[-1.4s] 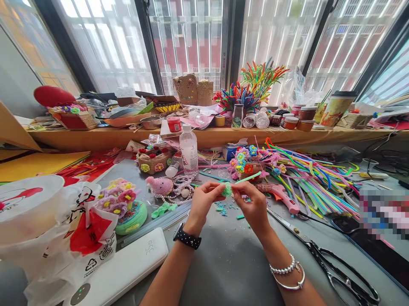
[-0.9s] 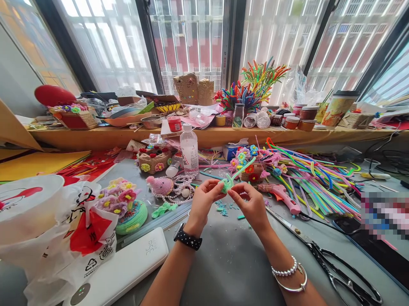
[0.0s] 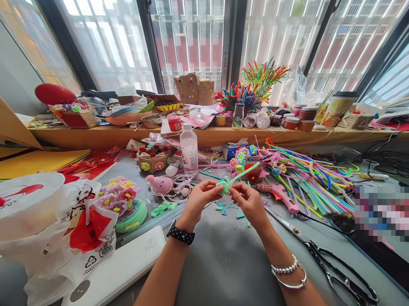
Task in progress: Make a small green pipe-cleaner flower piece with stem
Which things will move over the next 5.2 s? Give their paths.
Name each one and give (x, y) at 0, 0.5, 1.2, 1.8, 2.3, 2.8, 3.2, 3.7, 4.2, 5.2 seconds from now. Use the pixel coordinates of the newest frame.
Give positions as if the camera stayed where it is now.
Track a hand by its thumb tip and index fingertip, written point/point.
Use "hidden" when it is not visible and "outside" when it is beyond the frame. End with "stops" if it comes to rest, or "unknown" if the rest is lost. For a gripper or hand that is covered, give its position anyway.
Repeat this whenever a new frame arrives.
left hand: (225, 188)/(221, 187) (227, 187)/(224, 187) (227, 189)/(226, 187) (228, 190)/(221, 192) (225, 189)/(219, 190) (223, 185)/(218, 184) (225, 188)/(222, 186) (228, 190)/(221, 185) (231, 195)/(227, 187) (231, 189)/(229, 189)
right hand: (231, 190)/(230, 192) (233, 190)/(232, 192) (237, 185)/(235, 182) (236, 187)/(232, 187) (235, 188)/(234, 189) (232, 191)/(231, 191) (230, 192)/(229, 193) (229, 192)/(231, 196) (232, 190)/(231, 194) (232, 189)/(232, 198)

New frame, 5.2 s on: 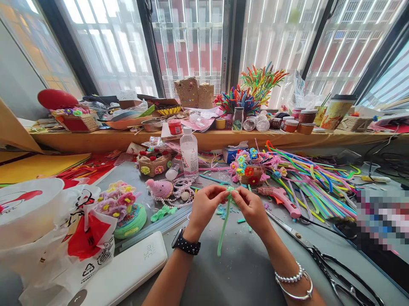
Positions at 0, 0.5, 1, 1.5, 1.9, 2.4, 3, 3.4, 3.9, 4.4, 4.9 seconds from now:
left hand: (231, 193)/(230, 193) (228, 191)/(226, 197) (225, 191)/(225, 202) (233, 192)/(230, 202) (230, 190)/(228, 199) (231, 192)/(228, 192) (226, 189)/(226, 190) stops
right hand: (232, 194)/(233, 202) (233, 193)/(233, 202) (233, 192)/(233, 201) (238, 190)/(237, 199) (235, 192)/(235, 201) (235, 193)/(236, 202) (234, 194)/(235, 196) (234, 194)/(233, 195) (233, 195)/(232, 195) (231, 198)/(231, 190) (235, 193)/(233, 194)

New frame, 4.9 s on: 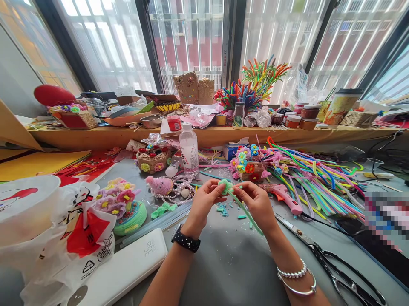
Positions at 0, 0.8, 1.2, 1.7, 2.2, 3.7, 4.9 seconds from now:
left hand: (227, 184)/(225, 185) (229, 190)/(225, 184) (231, 195)/(226, 189) (233, 195)/(227, 188) (234, 198)/(226, 188) (228, 189)/(223, 184) (228, 188)/(224, 188)

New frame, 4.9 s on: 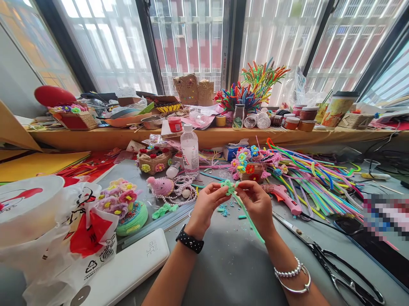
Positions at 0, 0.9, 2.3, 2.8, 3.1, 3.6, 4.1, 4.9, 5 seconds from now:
right hand: (238, 191)/(238, 187) (235, 192)/(234, 186) (237, 190)/(235, 192) (240, 193)/(234, 189) (238, 196)/(231, 192) (237, 194)/(233, 190) (229, 197)/(232, 203) (235, 196)/(228, 189) (236, 196)/(229, 190)

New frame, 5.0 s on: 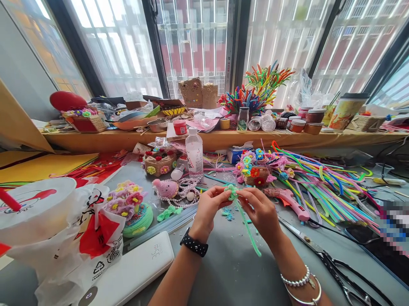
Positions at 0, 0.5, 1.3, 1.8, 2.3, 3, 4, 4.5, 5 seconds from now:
light green pipe-cleaner flower with stem: (232, 192) (235, 192) (236, 193) (237, 192) (241, 193) (234, 191) (239, 193) (235, 191) (235, 196)
left hand: (232, 191)/(229, 191) (236, 192)/(232, 192) (234, 194)/(240, 192) (236, 196)/(243, 193) (240, 200)/(246, 197) (234, 191)/(232, 192) (236, 195)/(241, 194) (235, 190)/(234, 191) (239, 197)/(237, 192)
right hand: (242, 200)/(235, 193) (242, 198)/(239, 196) (240, 196)/(239, 196) (241, 196)/(241, 200) (242, 195)/(247, 203) (240, 198)/(237, 195) (240, 195)/(242, 201) (239, 192)/(239, 198) (239, 196)/(239, 203)

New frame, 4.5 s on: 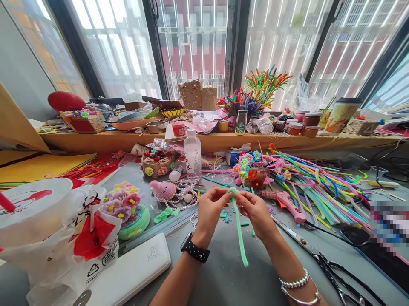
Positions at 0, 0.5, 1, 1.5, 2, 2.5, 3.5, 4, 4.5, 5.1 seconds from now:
light green pipe-cleaner flower with stem: (233, 193) (233, 198) (234, 197) (235, 197) (234, 196) (233, 198) (230, 202) (233, 194) (237, 197) (235, 197)
left hand: (233, 192)/(231, 193) (236, 199)/(234, 195) (237, 200)/(232, 201) (238, 198)/(233, 199) (236, 196)/(232, 196) (235, 195)/(230, 199) (232, 197)/(231, 199) (237, 198)/(230, 201) (240, 201)/(233, 212) (237, 200)/(234, 209)
right hand: (237, 195)/(236, 201) (236, 198)/(236, 206) (239, 197)/(232, 204) (239, 195)/(232, 196) (238, 195)/(238, 202) (235, 196)/(234, 208) (227, 208)/(229, 212) (238, 193)/(237, 207) (242, 194)/(244, 208) (239, 196)/(240, 206)

